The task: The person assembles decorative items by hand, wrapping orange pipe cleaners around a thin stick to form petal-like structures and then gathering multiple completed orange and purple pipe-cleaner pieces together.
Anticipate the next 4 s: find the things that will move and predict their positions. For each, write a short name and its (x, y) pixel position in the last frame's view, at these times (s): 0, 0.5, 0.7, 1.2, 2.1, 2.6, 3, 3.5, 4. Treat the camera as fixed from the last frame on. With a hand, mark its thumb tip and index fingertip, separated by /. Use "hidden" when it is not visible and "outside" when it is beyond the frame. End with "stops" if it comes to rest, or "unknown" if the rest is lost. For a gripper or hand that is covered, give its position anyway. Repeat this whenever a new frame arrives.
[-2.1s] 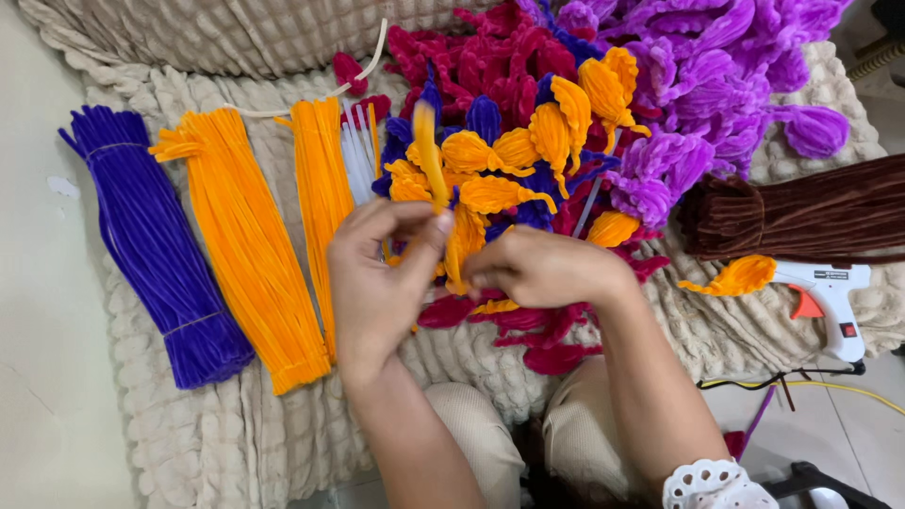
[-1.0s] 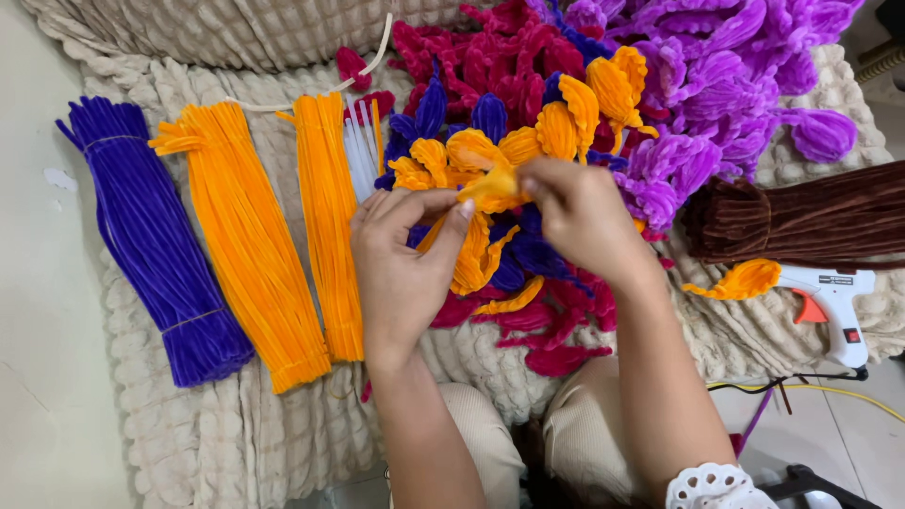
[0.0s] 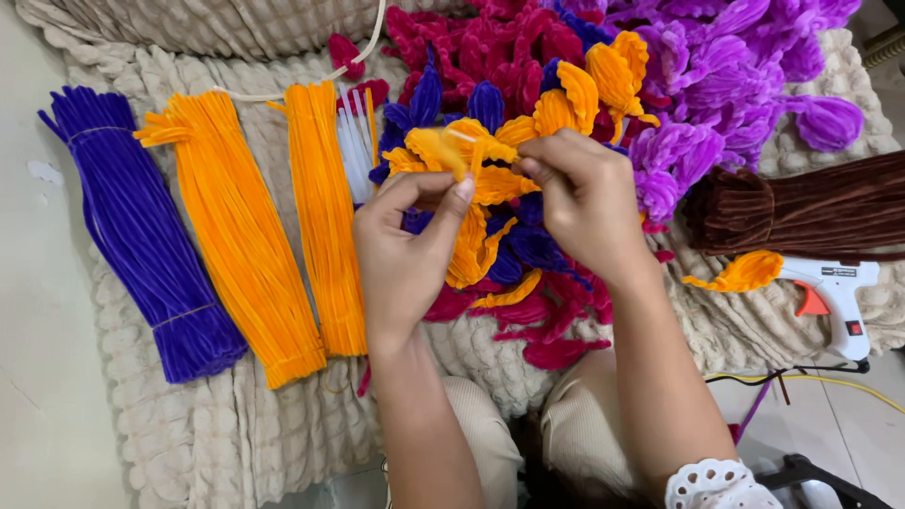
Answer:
small orange pipe-cleaner bunch with coiled strands: (470, 170) (454, 174) (455, 195) (448, 168) (418, 186) (414, 188) (380, 191) (453, 198) (465, 249)
thin wooden stick: (484, 144) (494, 163) (508, 190) (494, 165) (476, 228) (490, 245) (482, 248) (506, 165) (542, 135)
left hand: (472, 183)/(470, 184) (465, 180)/(462, 185) (464, 180)/(463, 188) (444, 176)/(442, 175) (415, 170)/(419, 155) (403, 166)/(411, 158) (353, 163)/(360, 166) (438, 208)/(445, 199) (476, 252)/(479, 244)
right hand: (526, 151)/(508, 163) (533, 156)/(514, 169) (525, 177)/(509, 189) (533, 163)/(513, 182) (486, 231)/(461, 246) (482, 249)/(484, 242) (479, 260)/(485, 248) (508, 202)/(519, 181) (557, 161)/(557, 159)

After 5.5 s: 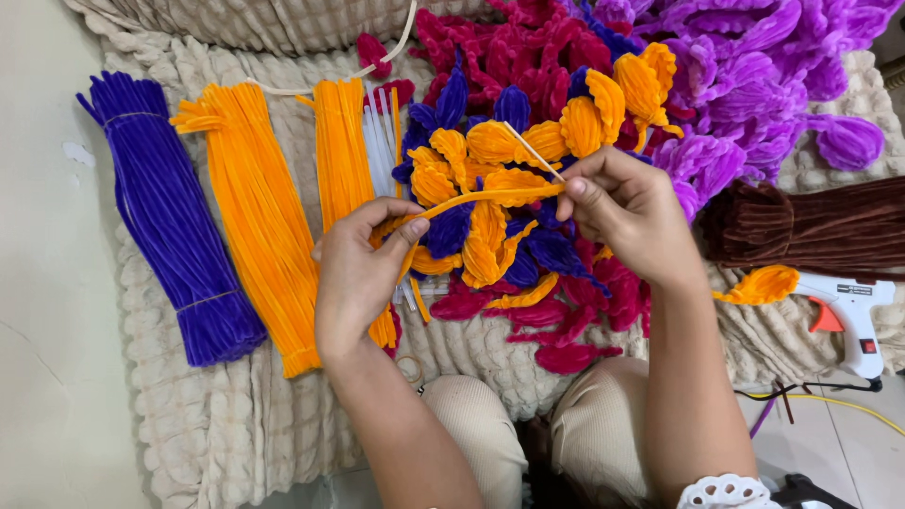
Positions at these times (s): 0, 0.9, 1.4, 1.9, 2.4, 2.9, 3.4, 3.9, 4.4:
small orange pipe-cleaner bunch with coiled strands: (421, 223) (450, 256) (463, 257) (475, 257) (468, 259) (458, 261) (468, 260) (467, 262) (463, 202)
thin wooden stick: (549, 167) (534, 272) (527, 328) (549, 332) (523, 299) (515, 270) (520, 257) (526, 253) (509, 195)
left hand: (425, 219)/(427, 214) (459, 246)/(452, 253) (479, 242)/(466, 251) (490, 250)/(480, 259) (485, 239)/(473, 250) (465, 246)/(463, 248) (481, 244)/(479, 247) (486, 244)/(481, 247) (470, 206)/(468, 214)
right hand: (571, 182)/(560, 184) (542, 304)/(534, 328) (579, 304)/(543, 330) (576, 307)/(554, 321) (556, 282)/(531, 289) (553, 250)/(523, 270) (566, 243)/(531, 266) (542, 238)/(515, 256) (536, 186)/(504, 193)

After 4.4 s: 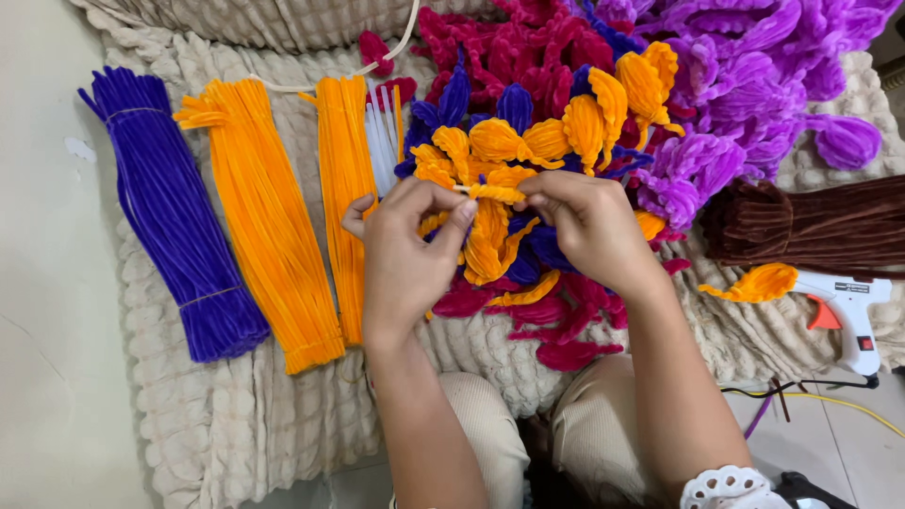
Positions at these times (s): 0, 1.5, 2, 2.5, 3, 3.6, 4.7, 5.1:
small orange pipe-cleaner bunch with coiled strands: (467, 202) (479, 192) (474, 204) (432, 193) (434, 188) (478, 193) (496, 163) (525, 171)
thin wooden stick: (512, 195) (513, 171) (513, 216) (511, 241) (565, 162) (568, 181) stops
left hand: (473, 206)/(471, 215) (462, 152)/(458, 138) (477, 164)/(479, 158) (438, 162)/(438, 158) (406, 170)/(402, 149) (451, 169)/(454, 142) (506, 189)/(488, 157) (504, 186)/(496, 160)
right hand: (539, 187)/(507, 193) (570, 189)/(526, 179) (524, 213)/(491, 213) (503, 243)/(497, 234) (567, 175)/(587, 147) (511, 207)/(500, 189) (491, 213)/(502, 182) (497, 215)/(491, 200)

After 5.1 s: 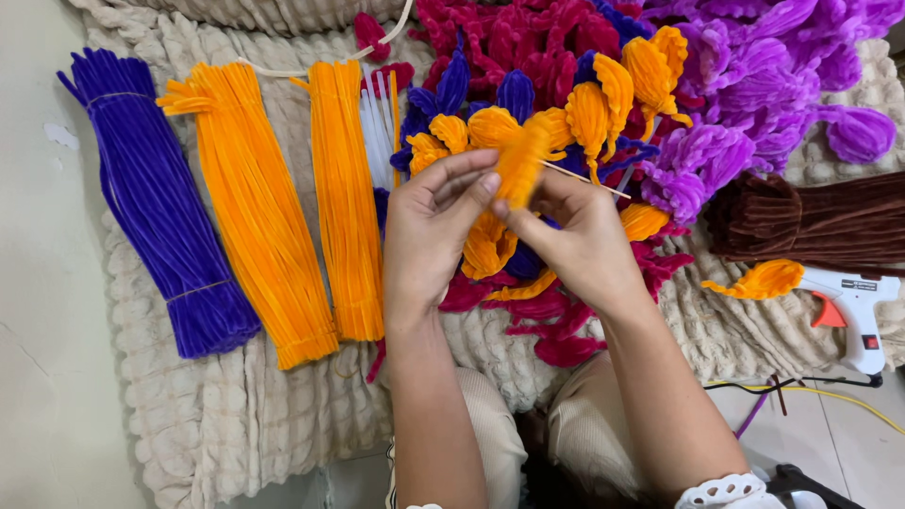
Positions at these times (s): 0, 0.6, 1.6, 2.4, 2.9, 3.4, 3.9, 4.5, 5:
small orange pipe-cleaner bunch with coiled strands: (523, 160) (523, 176) (513, 168) (571, 171) (546, 206) (534, 215) (526, 215) (514, 220) (521, 214)
left hand: (502, 175)/(493, 147) (519, 190)/(508, 163) (490, 187)/(477, 178) (560, 191)/(551, 198) (538, 221)/(527, 206) (532, 227)/(531, 237) (511, 222)/(514, 219) (505, 221)/(502, 216) (510, 218)/(514, 220)
right hand: (494, 206)/(488, 190) (499, 217)/(517, 234) (530, 205)/(529, 234) (595, 158)/(598, 169) (557, 180)/(566, 197) (538, 198)/(543, 212) (527, 217)/(527, 217) (517, 221)/(511, 221) (515, 218)/(522, 226)

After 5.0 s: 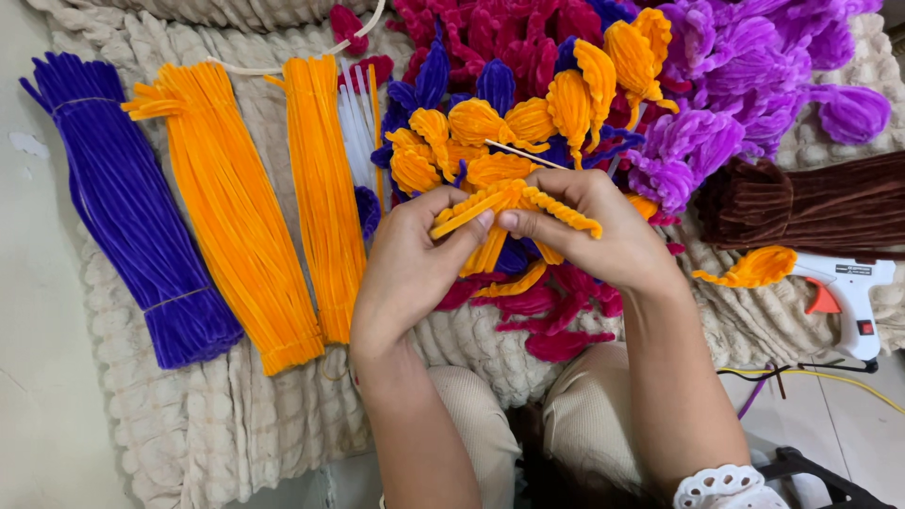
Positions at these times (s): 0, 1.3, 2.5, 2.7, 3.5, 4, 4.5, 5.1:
small orange pipe-cleaner bunch with coiled strands: (502, 209) (505, 213) (499, 210) (504, 216) (509, 211) (529, 192) (497, 216) (473, 201)
left hand: (490, 214)/(495, 216) (492, 235)/(490, 232) (494, 236)/(489, 225) (515, 282)/(504, 200) (472, 219)/(473, 238) (436, 214)/(441, 248) (505, 227)/(482, 176) (475, 190)/(471, 170)
right hand: (496, 213)/(503, 222) (492, 229)/(499, 237) (511, 190)/(505, 183) (508, 194)/(521, 198) (520, 184)/(531, 187) (551, 161)/(558, 164) (494, 209)/(523, 167) (524, 173)/(505, 170)

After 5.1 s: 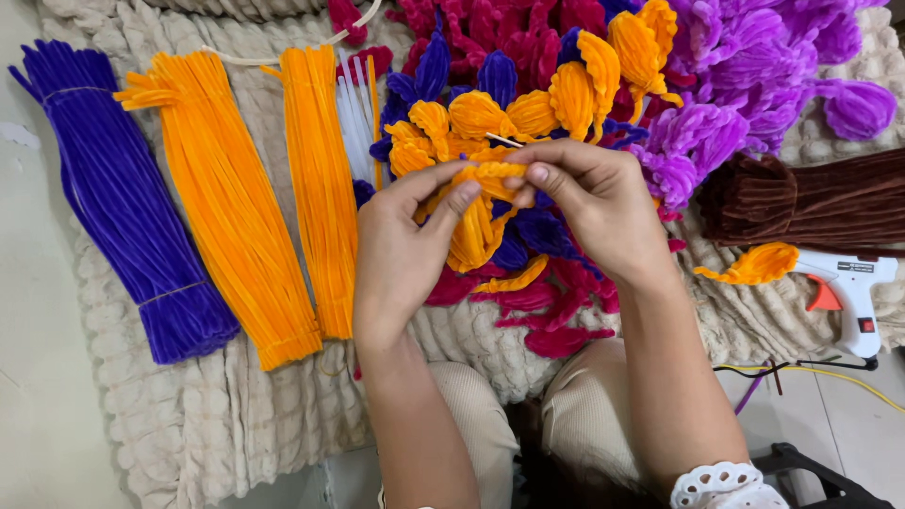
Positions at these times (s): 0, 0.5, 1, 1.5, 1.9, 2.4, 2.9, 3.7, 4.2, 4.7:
small orange pipe-cleaner bunch with coiled strands: (474, 195) (464, 210) (451, 197) (460, 198) (487, 193) (479, 192) (484, 217) (499, 209) (505, 193) (521, 178)
left hand: (476, 185)/(472, 164) (442, 179)/(448, 177) (418, 168)/(424, 171) (428, 166)/(438, 168) (447, 170)/(459, 181) (448, 170)/(448, 181) (489, 206)/(458, 183) (464, 180)/(454, 150) (493, 193)/(487, 180) (526, 195)/(511, 174)
right hand: (526, 167)/(507, 164) (525, 174)/(531, 185) (564, 157)/(568, 175) (482, 206)/(472, 187) (513, 189)/(504, 190) (491, 222)/(483, 216) (500, 222)/(486, 197) (497, 199)/(497, 194) (506, 183)/(516, 190) (525, 165)/(528, 171)

